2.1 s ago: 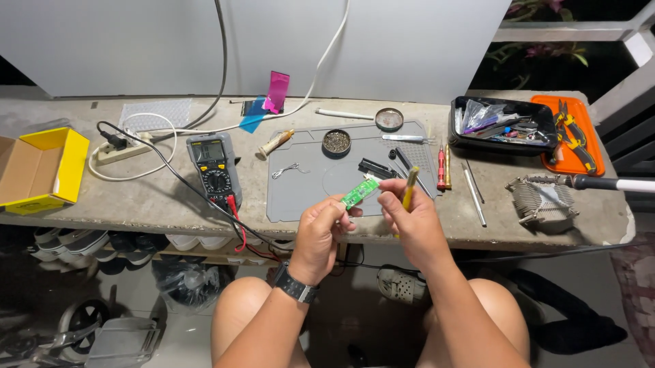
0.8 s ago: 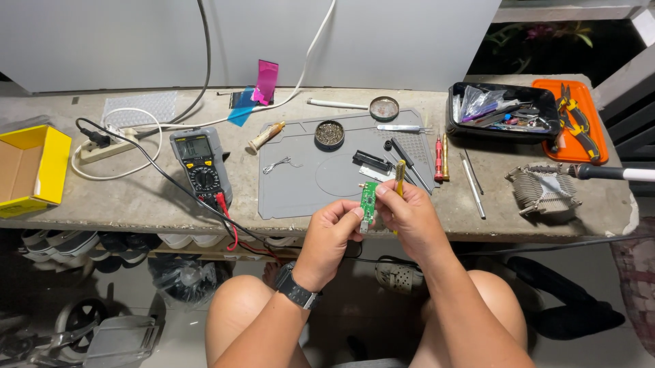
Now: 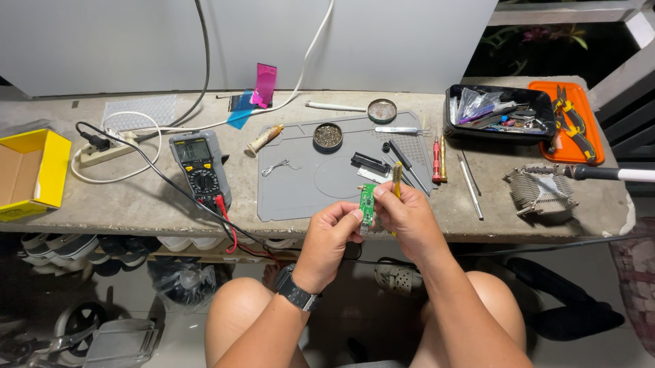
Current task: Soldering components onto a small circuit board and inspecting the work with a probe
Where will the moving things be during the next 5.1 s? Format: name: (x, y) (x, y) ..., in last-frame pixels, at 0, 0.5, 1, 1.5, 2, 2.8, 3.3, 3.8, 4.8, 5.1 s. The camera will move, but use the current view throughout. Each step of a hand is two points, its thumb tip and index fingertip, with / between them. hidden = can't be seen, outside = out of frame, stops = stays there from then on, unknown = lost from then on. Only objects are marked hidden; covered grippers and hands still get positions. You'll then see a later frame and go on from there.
small green circuit board: (367, 204) (368, 204) (368, 204) (369, 195) (350, 189) (354, 195) (362, 200) (359, 196) (339, 184) (336, 174)
yellow toothbrush: (396, 195) (397, 195) (397, 195) (398, 194) (405, 192) (397, 194) (390, 195) (383, 198) (404, 179) (447, 162)
left hand: (361, 212)/(369, 209) (362, 211)/(370, 209) (364, 212)/(371, 208) (366, 212)/(359, 195) (351, 203)/(360, 190) (351, 205)/(364, 195) (358, 211)/(371, 203) (359, 208)/(370, 199) (335, 197)/(348, 184) (334, 190)/(340, 176)
right hand: (375, 190)/(373, 197) (375, 191)/(373, 197) (374, 190)/(373, 196) (374, 188)/(372, 200) (387, 180)/(379, 192) (372, 188)/(373, 188) (363, 194)/(363, 194) (356, 202)/(361, 188) (389, 180)/(390, 167) (448, 164)/(447, 151)

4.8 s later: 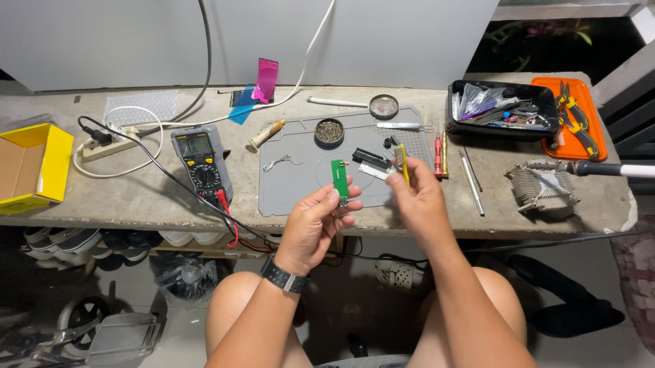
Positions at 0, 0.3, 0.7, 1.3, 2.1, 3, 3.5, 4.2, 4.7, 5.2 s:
small green circuit board: (340, 180) (337, 169) (359, 166) (370, 169) (352, 156) (325, 154) (331, 158) (347, 154) (346, 156) (343, 162)
yellow toothbrush: (405, 175) (449, 158) (432, 177) (435, 189) stops
left hand: (336, 192)/(349, 179) (335, 186)/(341, 172) (358, 184)/(356, 170) (374, 183)/(364, 170) (357, 181)/(358, 168) (337, 177)/(334, 173) (345, 179)/(344, 175) (358, 170)/(358, 172) (339, 161)/(340, 149) (338, 163)/(341, 148)
right hand: (390, 176)/(392, 162) (449, 160)/(449, 147) (429, 185)/(426, 179) (381, 172)/(373, 172) (371, 158)/(362, 158) (340, 180)/(337, 170) (354, 178)/(348, 171) (365, 172)/(361, 167) (366, 172)/(362, 175) (372, 169)/(363, 176)

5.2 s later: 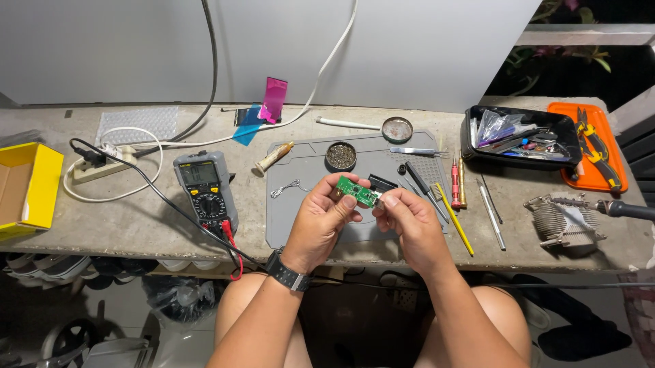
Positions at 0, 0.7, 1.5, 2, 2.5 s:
small green circuit board: (358, 191) (362, 194) (377, 185) (368, 188) (367, 188)
left hand: (355, 194)/(357, 177) (359, 196)/(359, 181) (353, 193)/(353, 183) (348, 190)/(350, 187) (347, 189)/(349, 189)
right hand: (388, 199)/(378, 205) (385, 196)/(380, 208) (401, 190)/(396, 201) (392, 194)/(387, 205) (389, 195)/(385, 207)

